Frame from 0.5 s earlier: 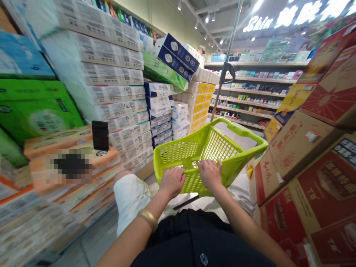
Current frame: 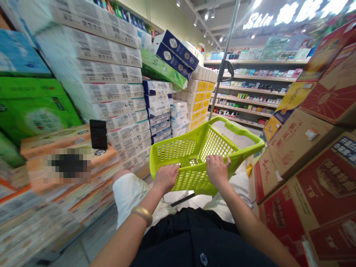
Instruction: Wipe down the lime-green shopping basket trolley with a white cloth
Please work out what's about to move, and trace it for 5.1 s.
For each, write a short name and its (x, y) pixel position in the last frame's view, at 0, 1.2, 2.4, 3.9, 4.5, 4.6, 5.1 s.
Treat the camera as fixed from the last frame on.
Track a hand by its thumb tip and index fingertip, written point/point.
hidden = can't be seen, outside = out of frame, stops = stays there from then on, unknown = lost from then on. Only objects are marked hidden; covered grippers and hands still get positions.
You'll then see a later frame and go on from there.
lime-green shopping basket trolley: (196, 154) (189, 156) stops
white cloth: (208, 159) (213, 156) (210, 159) (200, 164) (199, 163) (206, 162) (209, 159)
left hand: (178, 171)/(178, 171) (185, 183)/(190, 163) (186, 186)/(192, 165) (187, 187)/(192, 165) (186, 187)/(192, 165) (186, 187)/(192, 165) (184, 183)/(191, 163)
right hand: (208, 159)/(206, 160) (211, 157)/(209, 156) (208, 159)/(207, 159) (201, 162)/(200, 162) (200, 163)/(199, 163) (204, 161)/(203, 161) (208, 159)/(207, 160)

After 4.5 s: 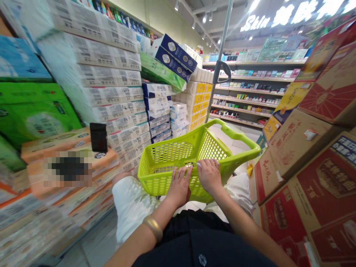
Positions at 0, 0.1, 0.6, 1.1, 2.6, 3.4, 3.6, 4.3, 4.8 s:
lime-green shopping basket trolley: (189, 157) (188, 158) (189, 157) (187, 157) (201, 155) (195, 154) (193, 152) stops
white cloth: (199, 165) (206, 163) (209, 160) (223, 154) (231, 158) (247, 160) (230, 163) (231, 157) (225, 163)
left hand: (186, 188)/(191, 167) (186, 189)/(192, 167) (184, 185)/(191, 165) (176, 178)/(184, 161) (187, 167)/(191, 151) (204, 172)/(210, 162) (201, 170)/(206, 159) (224, 174)/(224, 162) (221, 175)/(215, 175)
right hand: (199, 164)/(198, 165) (204, 162)/(203, 163) (208, 160)/(206, 161) (222, 153)/(220, 153) (229, 158)/(228, 157) (246, 161)/(238, 160) (230, 163)/(223, 162) (233, 156)/(226, 155) (228, 164)/(221, 160)

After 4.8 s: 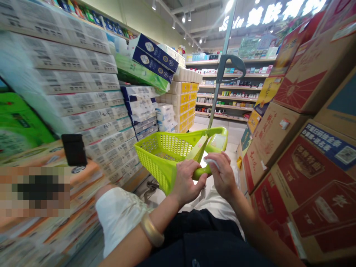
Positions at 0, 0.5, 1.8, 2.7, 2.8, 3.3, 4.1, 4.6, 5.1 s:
white cloth: (210, 161) (196, 154) (192, 140) (185, 150) (184, 151) (179, 160) (207, 149) (189, 151) (179, 151)
left hand: (206, 174)/(202, 174) (177, 167)/(176, 174) (182, 164)/(171, 165) (171, 161)/(169, 164) (171, 161)/(169, 164) (171, 162)/(168, 165) stops
right hand: (212, 162)/(206, 159) (197, 161)/(191, 157) (189, 138)/(190, 146) (178, 155)/(173, 154) (186, 152)/(181, 150) (183, 163)/(176, 157) (207, 154)/(203, 146) (192, 153)/(187, 149) (182, 151)/(178, 151)

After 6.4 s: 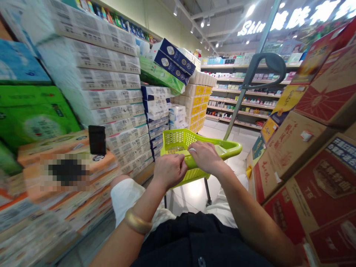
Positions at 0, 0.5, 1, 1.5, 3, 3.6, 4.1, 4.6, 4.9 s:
white cloth: (192, 150) (201, 146) (199, 148) (201, 147) (196, 154) (198, 150) (205, 148) (208, 149) (214, 150)
left hand: (184, 161)/(180, 166) (184, 161)/(180, 166) (185, 161)/(181, 166) (184, 162)/(180, 167) (184, 161)/(180, 167) (183, 162)/(179, 168) (179, 162)/(176, 169) (174, 157)/(172, 164) (169, 151)/(171, 147)
right hand: (192, 148)/(190, 151) (202, 145)/(199, 147) (198, 147)/(195, 148) (202, 146)/(198, 147) (198, 154)/(192, 152) (201, 150)/(195, 149) (205, 147)/(200, 147) (208, 148)/(204, 148) (215, 150)/(211, 148)

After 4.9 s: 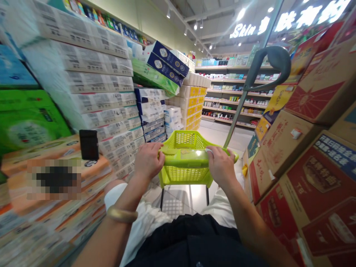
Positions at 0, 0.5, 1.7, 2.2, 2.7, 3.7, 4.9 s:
white cloth: (209, 151) (207, 154) (201, 156) (204, 155) (208, 155) (212, 154) (206, 159)
left hand: (163, 153)/(166, 149) (191, 167)/(193, 150) (185, 164)/(185, 149) (184, 164)/(185, 149) (184, 163)/(184, 149) (183, 162)/(183, 150) (176, 159)/(178, 150)
right hand: (210, 150)/(205, 149) (208, 155)/(203, 153) (202, 157)/(198, 153) (204, 156)/(200, 153) (208, 155)/(204, 153) (214, 154)/(209, 152) (207, 159)/(201, 158)

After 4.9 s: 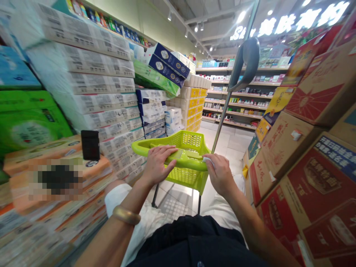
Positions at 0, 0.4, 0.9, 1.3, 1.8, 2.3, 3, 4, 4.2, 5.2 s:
lime-green shopping basket trolley: (182, 156) (182, 157) (181, 155) (182, 154) (182, 154) (181, 153) (180, 151) (178, 150) (177, 151) (180, 153)
white cloth: (207, 159) (199, 165) (202, 165) (204, 164) (200, 167) (192, 156) (193, 149) (194, 148) (196, 137) (196, 129)
left hand: (177, 160)/(179, 151) (165, 153)/(170, 150) (198, 169)/(202, 158) (194, 169)/(197, 165) (183, 166)/(184, 170) (186, 167)/(182, 173) (186, 167)/(182, 173) (187, 169)/(183, 174) (185, 168)/(182, 174) (183, 146)/(182, 133)
right hand: (207, 160)/(202, 159) (201, 167)/(194, 164) (203, 168)/(198, 163) (206, 165)/(201, 162) (205, 168)/(200, 165) (195, 152)/(193, 145) (192, 153)/(196, 140) (192, 152)/(200, 135) (192, 143)/(200, 126) (189, 134)/(193, 120)

